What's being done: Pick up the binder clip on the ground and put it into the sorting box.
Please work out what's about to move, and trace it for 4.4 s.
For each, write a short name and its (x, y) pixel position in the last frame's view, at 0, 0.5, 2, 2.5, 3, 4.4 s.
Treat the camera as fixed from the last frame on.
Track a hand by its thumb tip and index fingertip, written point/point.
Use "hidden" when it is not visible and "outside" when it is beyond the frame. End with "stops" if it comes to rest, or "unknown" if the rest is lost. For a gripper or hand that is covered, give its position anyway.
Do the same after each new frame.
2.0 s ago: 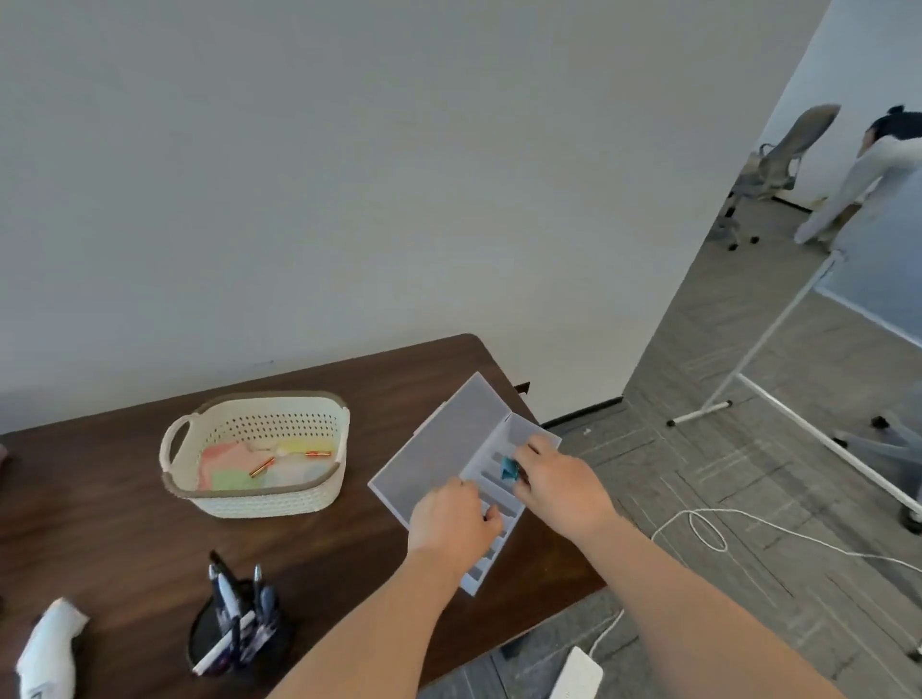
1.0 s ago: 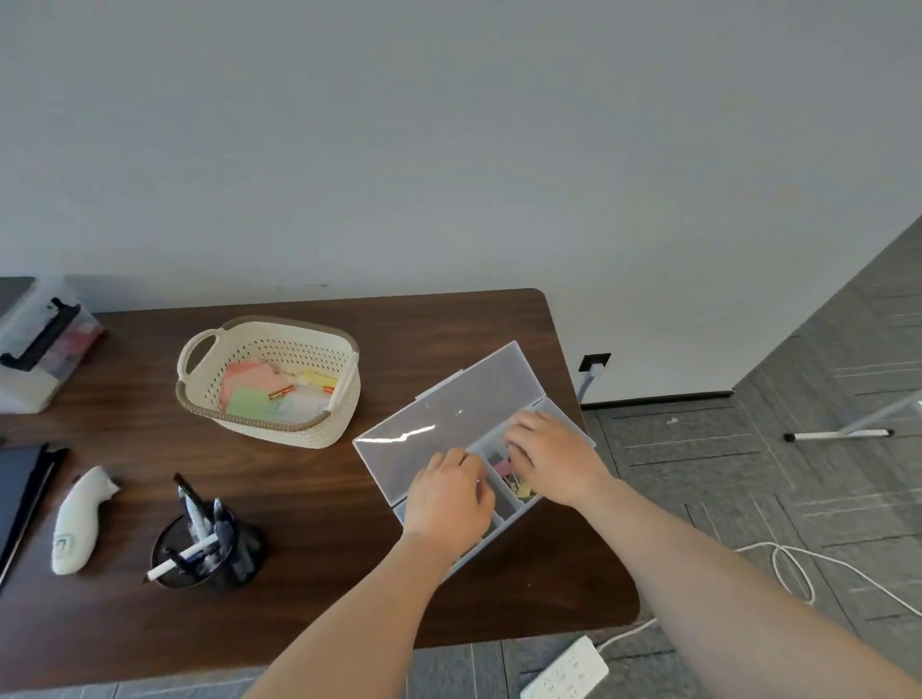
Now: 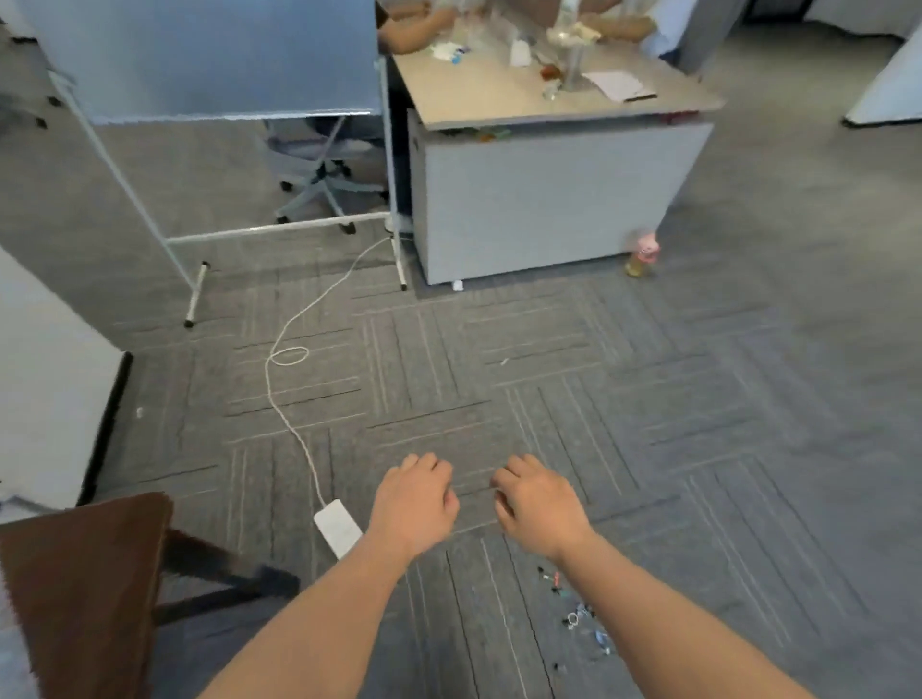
bunch of blue and pink binder clips: hidden (687, 594) (606, 612) (609, 612) hidden hidden
left hand: (452, 488)/(445, 483) (633, 588)/(629, 578) (595, 596)/(595, 569) (589, 594)/(583, 590) (588, 595)/(576, 596) (140, 547)/(141, 584)
right hand: (499, 500)/(501, 497) (719, 634)/(708, 611) (602, 617)/(604, 593) (606, 614)/(612, 603) (617, 615)/(617, 604) (283, 494)/(241, 485)

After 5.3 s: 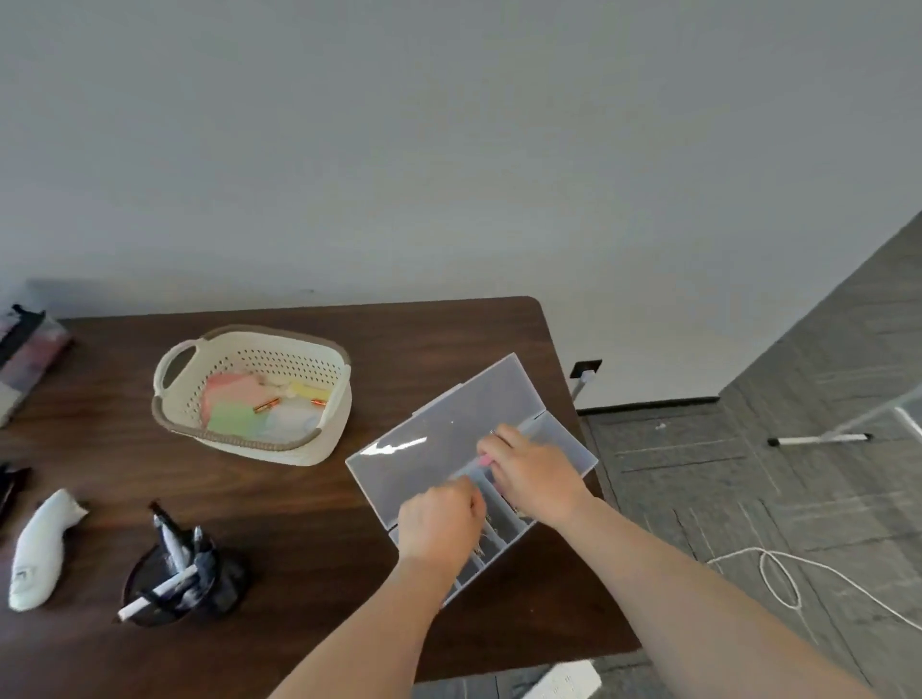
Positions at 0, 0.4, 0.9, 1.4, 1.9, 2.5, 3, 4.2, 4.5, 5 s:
bunch of blue and pink binder clips: (486, 460) (492, 478) (482, 482) stops
left hand: (475, 481)/(470, 508) (476, 486)/(480, 482) (599, 529)/(589, 529) outside outside outside outside outside outside outside
right hand: (491, 466)/(483, 454) (498, 485)/(483, 463) (633, 565)/(631, 567) outside outside outside outside outside outside outside

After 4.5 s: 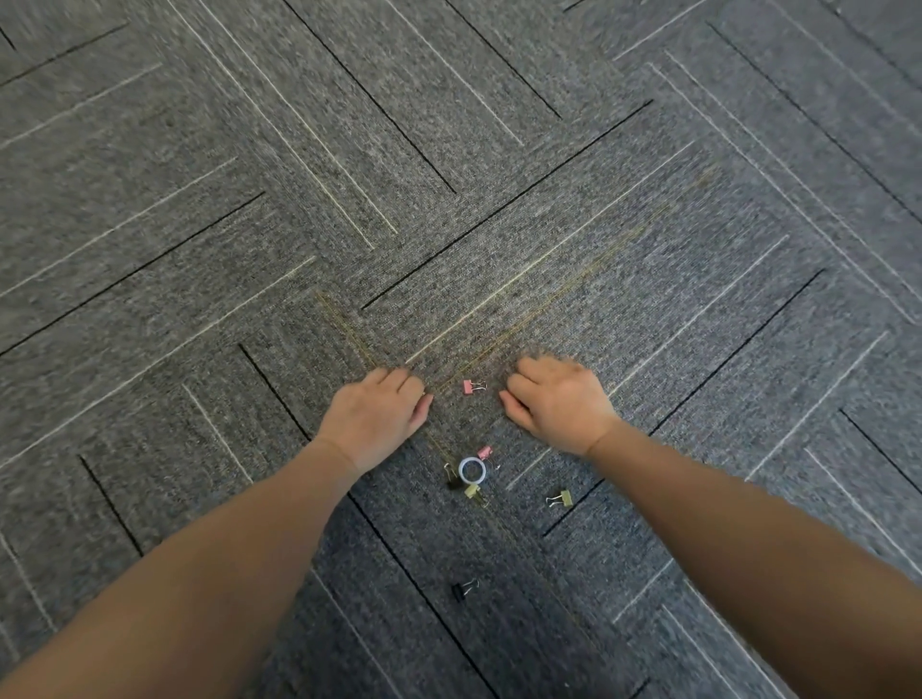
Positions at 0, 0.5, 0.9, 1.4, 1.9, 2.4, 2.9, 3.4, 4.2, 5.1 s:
left hand: (426, 397)/(405, 406) (414, 366)/(385, 386) (172, 317)/(137, 403) unknown
right hand: (503, 386)/(520, 398) (530, 366)/(560, 401) (401, 245)/(496, 326) unknown

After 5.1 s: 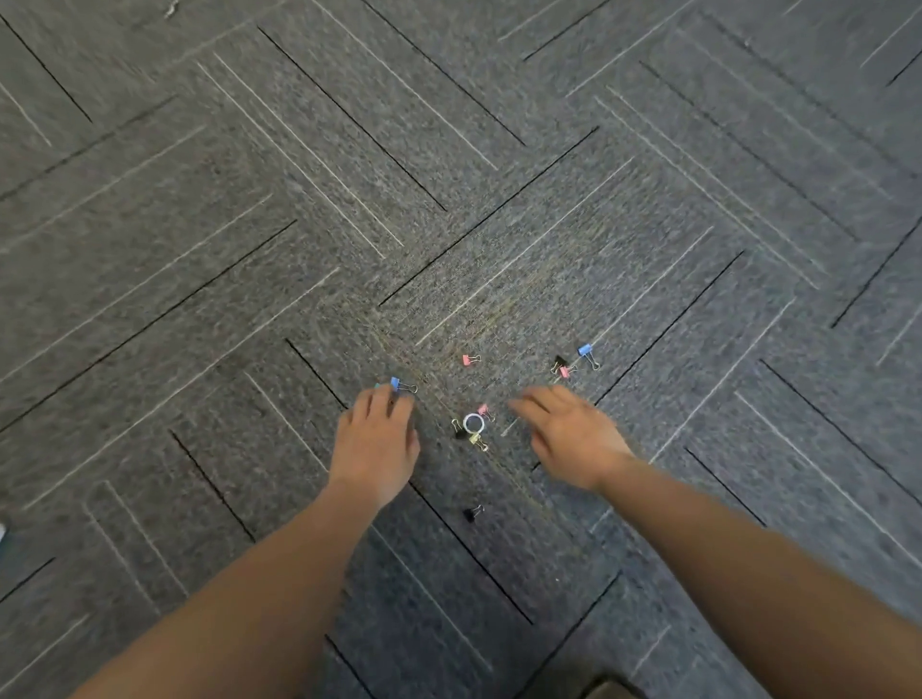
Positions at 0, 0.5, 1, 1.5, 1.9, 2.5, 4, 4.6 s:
small white tape roll: (474, 424) (474, 424) (474, 424) (470, 423) (482, 429) (472, 459) stops
bunch of blue, pink and black binder clips: (572, 362) (572, 362) (534, 444) (517, 450) (514, 450) (497, 449) (557, 462) hidden
bunch of yellow and black binder clips: (468, 435) (468, 435) (478, 443) (484, 450) (485, 451) (464, 468) (424, 498) hidden
left hand: (413, 425)/(407, 394) (454, 455)/(436, 404) (485, 497)/(460, 439) (481, 491)/(467, 436) (490, 501)/(481, 435) (476, 488)/(474, 466) (426, 463)/(415, 469) (438, 496)/(426, 483)
right hand: (530, 430)/(508, 397) (515, 451)/(498, 429) (538, 422)/(536, 384) (503, 398)/(490, 363) (520, 449)/(505, 415) (494, 454)/(501, 438) (547, 443)/(561, 440) (548, 468)/(559, 468)

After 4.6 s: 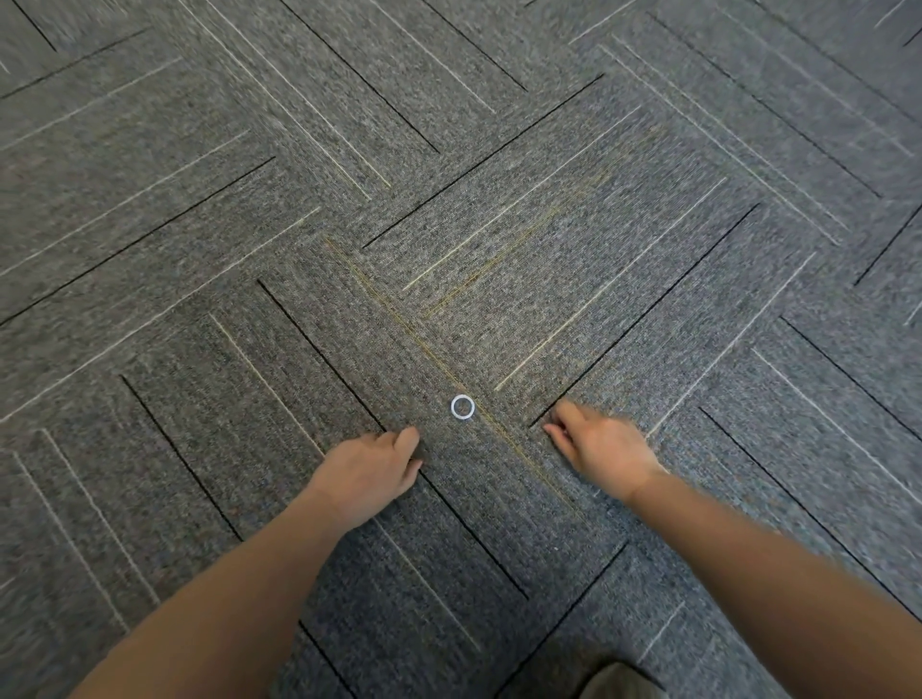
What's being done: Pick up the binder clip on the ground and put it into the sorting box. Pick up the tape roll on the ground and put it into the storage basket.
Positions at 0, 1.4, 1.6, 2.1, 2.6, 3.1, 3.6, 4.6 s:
bunch of blue, pink and black binder clips: hidden (413, 480) (453, 395) outside hidden hidden hidden hidden
left hand: (421, 455)/(408, 442) (349, 439)/(337, 443) (350, 389)/(337, 400) unknown
right hand: (548, 423)/(559, 428) (407, 487)/(411, 486) (441, 395)/(453, 407) unknown

